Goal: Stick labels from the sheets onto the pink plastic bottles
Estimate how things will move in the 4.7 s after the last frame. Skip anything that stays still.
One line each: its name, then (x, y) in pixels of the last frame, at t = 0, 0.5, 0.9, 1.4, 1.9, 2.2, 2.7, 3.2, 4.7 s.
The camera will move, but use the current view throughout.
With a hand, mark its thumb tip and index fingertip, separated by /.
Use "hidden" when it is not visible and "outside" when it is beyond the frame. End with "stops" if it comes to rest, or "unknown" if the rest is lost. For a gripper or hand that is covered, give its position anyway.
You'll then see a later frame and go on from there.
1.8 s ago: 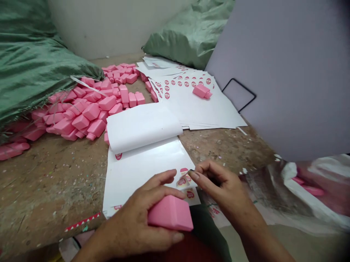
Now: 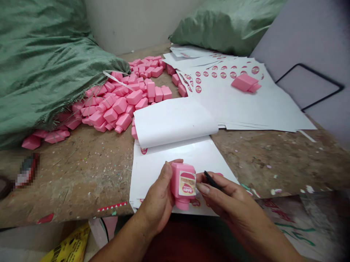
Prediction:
pink plastic bottle: (183, 185) (184, 185) (183, 185) (183, 191) (180, 188) (178, 187) (178, 185) (175, 182) (167, 201)
black pen-like tool: (212, 181) (211, 180) (212, 188) (205, 180) (200, 170) (199, 171) (198, 166) (206, 176) (196, 183)
pink and cream label: (188, 184) (188, 183) (188, 182) (187, 188) (181, 185) (180, 184) (178, 181) (175, 178) (167, 199)
left hand: (166, 160)/(184, 162) (170, 162)/(183, 163) (191, 178)/(185, 164) (206, 199)/(180, 165) (202, 202)/(175, 163) (200, 200)/(172, 162) (178, 175)/(174, 163) (163, 163)/(170, 157) (160, 180)/(167, 173)
right hand: (195, 181)/(190, 182) (195, 180)/(189, 180) (194, 185)/(191, 183) (188, 178)/(190, 169) (187, 170)/(185, 166) (185, 170)/(186, 167) (184, 166)/(189, 168) (191, 174)/(193, 170) (177, 182)/(172, 176)

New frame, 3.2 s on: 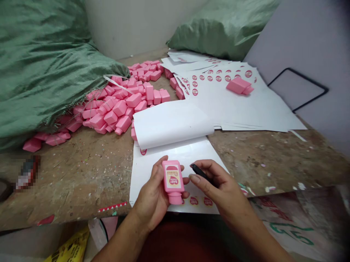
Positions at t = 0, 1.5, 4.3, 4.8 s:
pink plastic bottle: (173, 181) (166, 199) hidden hidden
black pen-like tool: (202, 174) (192, 181) (256, 213) (240, 204)
pink and cream label: (173, 177) (166, 194) hidden hidden
left hand: (161, 163)/(168, 157) (158, 179)/(166, 172) unknown
right hand: (187, 172)/(190, 169) (174, 180)/(170, 175) (246, 205)/(236, 194) (228, 201)/(221, 181)

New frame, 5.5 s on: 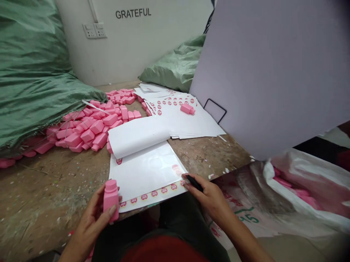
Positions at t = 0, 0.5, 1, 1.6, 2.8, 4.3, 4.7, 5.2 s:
pink plastic bottle: (111, 200) (111, 198) (97, 189) (155, 177) (168, 195) (150, 173) (147, 171) (151, 180)
black pen-like tool: (194, 183) (198, 169) (185, 182) (178, 179) (182, 173) (178, 191) (192, 172) (166, 167)
pink and cream label: (177, 170) (177, 170) (177, 170) (177, 170) (177, 170) (164, 176) (173, 173) (147, 167)
white label sheet: (148, 173) (147, 175) (140, 175) (137, 170) stops
left hand: (113, 201)/(107, 183) (114, 196)/(107, 183) (103, 189)/(95, 177) (159, 177)/(149, 168) (170, 202)/(172, 178) (160, 170)/(157, 170) (154, 165)/(152, 165) (137, 160)/(151, 161)
right hand: (187, 183)/(182, 176) (189, 168)/(185, 167) (179, 180)/(174, 174) (169, 181)/(163, 172) (178, 171)/(176, 174) (173, 187)/(167, 175) (178, 175)/(181, 177) (155, 167)/(159, 162)

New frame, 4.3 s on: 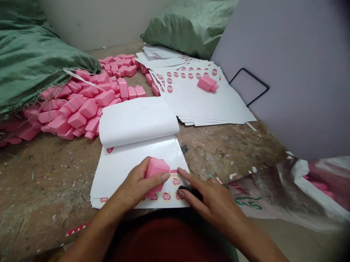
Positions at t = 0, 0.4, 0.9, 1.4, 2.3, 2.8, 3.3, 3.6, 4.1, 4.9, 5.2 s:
pink plastic bottle: (156, 175) (153, 172) (158, 186) (157, 185) (154, 191) outside hidden hidden hidden hidden hidden
black pen-like tool: (191, 193) (221, 184) (183, 180) (177, 179) (174, 178) (177, 186) (180, 192) (160, 199) (180, 134) (165, 109) (155, 101)
pink and cream label: (175, 178) (195, 191) (162, 189) (157, 185) (155, 189) hidden hidden hidden hidden hidden hidden
white label sheet: (141, 166) (141, 166) (141, 166) (141, 166) (141, 166) (141, 166) (141, 166) (142, 175) (141, 132) (141, 123) (142, 122)
left hand: (171, 175)/(165, 168) (163, 167)/(159, 164) (139, 161)/(158, 159) (140, 160)/(156, 159) (169, 200)/(152, 159) outside/(77, 240) (90, 256)/(95, 231) (83, 245)/(96, 231) (82, 193)/(86, 178) (119, 192)/(112, 169) (140, 149)/(144, 134)
right hand: (184, 188)/(177, 171) (198, 185)/(200, 187) (166, 177)/(173, 169) (162, 176)/(166, 168) (160, 176)/(164, 169) unknown

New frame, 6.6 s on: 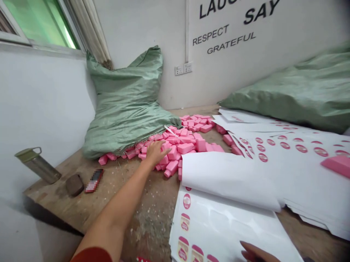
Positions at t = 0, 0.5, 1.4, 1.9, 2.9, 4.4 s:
pink plastic bottle: hidden hidden outside (191, 222) (198, 225) (195, 223)
black pen-like tool: (261, 237) outside outside outside outside outside
left hand: (168, 149)/(165, 143) (156, 170)/(156, 162) (216, 257)/(212, 247) (195, 224)/(189, 212) (205, 221)/(200, 213) (195, 213)/(195, 208)

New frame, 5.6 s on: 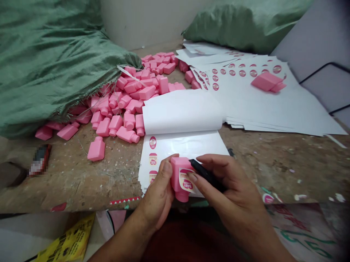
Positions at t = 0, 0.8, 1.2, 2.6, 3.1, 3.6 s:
pink plastic bottle: (96, 149) (96, 149) (96, 149) (96, 149) (99, 148) (145, 157)
black pen-like tool: (207, 175) (205, 173) (202, 172) hidden (200, 178) (182, 175)
left hand: (168, 158)/(182, 156) (170, 158)/(182, 157) (192, 178)/(188, 162) (101, 225)/(108, 214) (102, 153)/(102, 141) (142, 150)/(148, 145)
right hand: (192, 173)/(195, 162) (191, 171)/(193, 162) (193, 165)/(191, 159) unknown

